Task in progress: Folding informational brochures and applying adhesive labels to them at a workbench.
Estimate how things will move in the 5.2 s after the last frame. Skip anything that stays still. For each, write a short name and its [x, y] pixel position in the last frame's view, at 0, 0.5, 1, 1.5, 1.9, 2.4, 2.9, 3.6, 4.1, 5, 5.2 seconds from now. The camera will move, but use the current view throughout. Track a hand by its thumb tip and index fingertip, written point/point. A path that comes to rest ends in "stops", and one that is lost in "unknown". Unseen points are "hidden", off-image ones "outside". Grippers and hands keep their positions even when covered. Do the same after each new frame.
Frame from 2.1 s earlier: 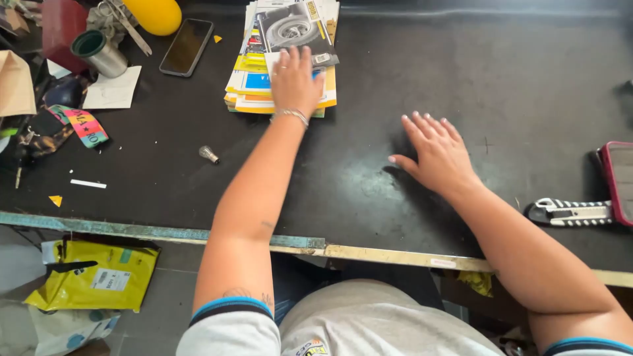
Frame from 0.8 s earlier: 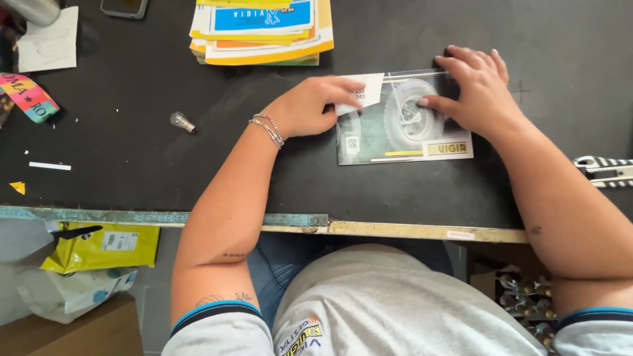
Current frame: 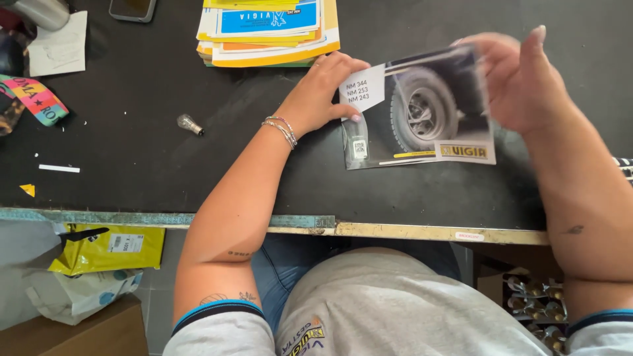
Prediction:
booklet with tire photo cover: [417, 109] [351, 126] [350, 129] [390, 120] [387, 121] [413, 125] [427, 124] [420, 132] stops
white adhesive label with red text: hidden [362, 125] [371, 129] [381, 147] [378, 144] [482, 47] [451, 75] [414, 108] [403, 94] [409, 110] [412, 107]
left hand: [358, 118]/[366, 70] [342, 90]/[339, 78] [251, 25]/[300, 46] [287, 72]/[302, 49] [327, 103]/[328, 52] [368, 119]/[384, 60] [393, 131]/[396, 74] [399, 134]/[401, 108] [386, 97]/[376, 81] [399, 111]/[395, 120] [396, 106]/[398, 117]
right hand: [539, 32]/[459, 48] [383, 213]/[352, 172] [389, 165]/[374, 120] [382, 168]/[377, 129] [377, 167]/[375, 142] [492, 40]/[493, 28] unknown

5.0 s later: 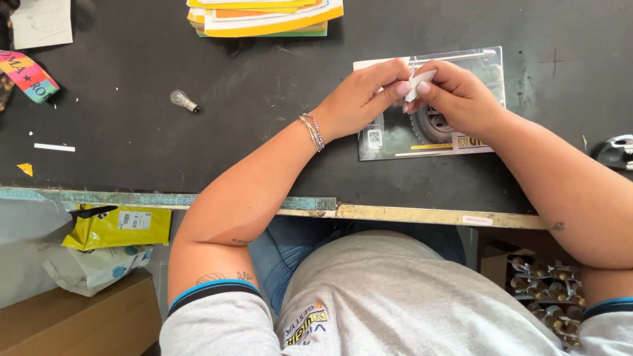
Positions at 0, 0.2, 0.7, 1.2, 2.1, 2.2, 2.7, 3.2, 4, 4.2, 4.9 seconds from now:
white adhesive label with red text: [419, 82] [422, 79] [437, 37] [426, 46] [421, 66] [417, 68] [418, 68] [427, 83] [428, 83] [430, 83] [421, 67]
long light blue backing paper: hidden [407, 82] [324, 31] [244, 147] stops
left hand: [408, 83]/[403, 94] [405, 78]/[406, 91] [311, 31]/[303, 41] [365, 36]/[339, 58] [419, 87]/[411, 58] [420, 88]/[407, 60] [417, 91]/[413, 67] [414, 96]/[417, 77] [418, 98]/[420, 82] [418, 98]/[421, 81] [412, 90]/[413, 71]
right hand: [419, 86]/[410, 91] [426, 81]/[415, 86] [460, 37]/[459, 48] [442, 50]/[437, 60] [442, 63]/[415, 63] [436, 70]/[416, 70] [451, 49]/[439, 66] [491, 51]/[516, 8] outside outside [436, 77]/[440, 61]

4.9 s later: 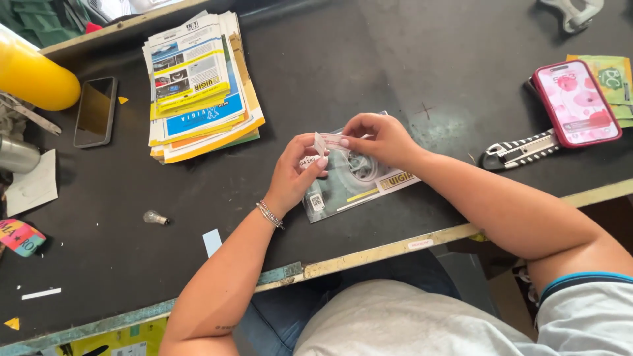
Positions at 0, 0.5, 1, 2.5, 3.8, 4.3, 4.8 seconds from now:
booklet with tire photo cover: [354, 170] [354, 170] [354, 170] [354, 170] [354, 170] [357, 167] [374, 172]
white adhesive label with red text: [328, 141] [333, 140] [334, 140] [337, 147] [362, 128] [372, 111] [377, 107]
short light blue backing paper: hidden hidden hidden hidden [258, 147] [234, 159] [234, 159]
left hand: [324, 159]/[324, 146] [328, 160]/[323, 140] [335, 166]/[319, 128] [334, 174]/[327, 149] [278, 147]/[255, 127] [375, 208]/[373, 160] [387, 244]/[406, 201]
right hand: [343, 145]/[343, 133] [344, 140]/[347, 134] [344, 143]/[345, 138] [344, 141]/[353, 142] [359, 119]/[364, 123] [369, 115]/[371, 112] [370, 110]/[371, 107]

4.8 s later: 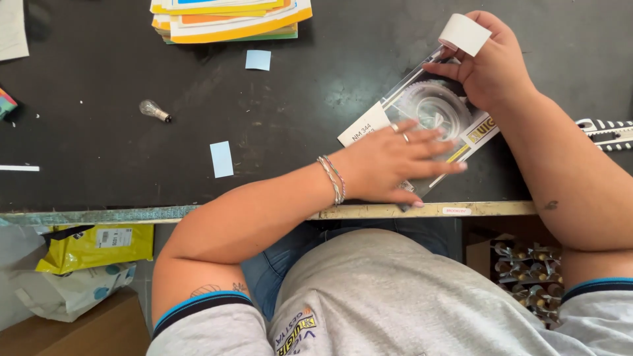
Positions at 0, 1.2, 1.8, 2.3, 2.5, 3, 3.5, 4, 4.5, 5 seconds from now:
white adhesive label with red text: [464, 35] [424, 88] [414, 87] [425, 75] [430, 65] stops
left hand: [417, 206]/[459, 165] [390, 90]/[423, 84] [379, 88]/[391, 94] [389, 89]/[396, 86] [394, 79]/[400, 76] [396, 75]/[401, 79] [403, 71]/[402, 79] stops
right hand: [452, 36]/[456, 33] [425, 76]/[431, 83] [423, 74]/[440, 79] [439, 59]/[450, 69] [445, 54]/[457, 63] [445, 48]/[453, 57] [443, 51]/[454, 55] stops

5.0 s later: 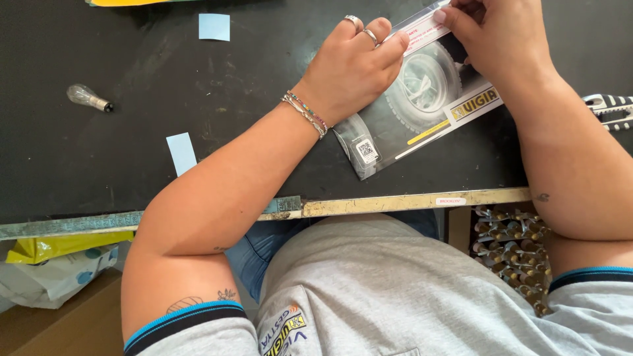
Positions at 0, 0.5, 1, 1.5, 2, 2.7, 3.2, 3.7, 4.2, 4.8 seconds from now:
white adhesive label with red text: [423, 32] [423, 32] [422, 32] [421, 33] [415, 37] [409, 38] [410, 42] [411, 42] [413, 42] [419, 41]
left hand: [395, 43]/[391, 52] [395, 42]/[392, 47] [390, 42]/[384, 58] [393, 43]/[386, 54] [380, 85]/[384, 65] [378, 100]/[382, 63] [376, 117]/[381, 67] [373, 115]/[384, 66] [374, 114]/[383, 63] [368, 77]/[367, 32]
right hand: [445, 14]/[455, 17] [445, 14]/[456, 19] [443, 15]/[455, 21] [443, 15]/[455, 22] [439, 17]/[459, 22] [415, 67]/[441, 12] [404, 97]/[440, 30] [416, 64]/[431, 14] [419, 84]/[451, 22] [433, 58]/outside

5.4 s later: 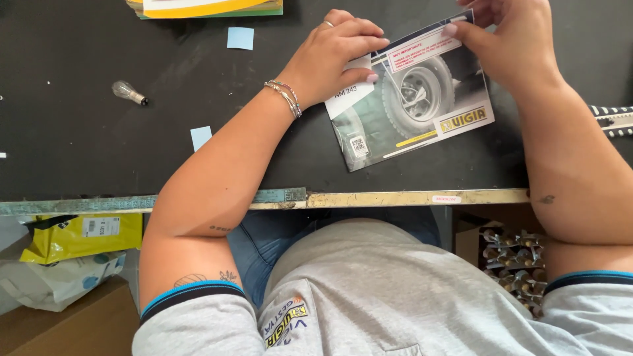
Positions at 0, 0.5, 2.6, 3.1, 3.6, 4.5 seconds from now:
booklet with tire photo cover: [408, 91] [382, 117] [337, 120] [364, 113] [405, 93] outside
left hand: [374, 79]/[385, 44] [335, 82]/[338, 76] unknown
right hand: [449, 26]/[465, 11] [444, 69]/[412, 65] [403, 109]/[391, 49] [404, 99]/[394, 47] [517, 30]/[491, 17] [439, 48]/[430, 20]

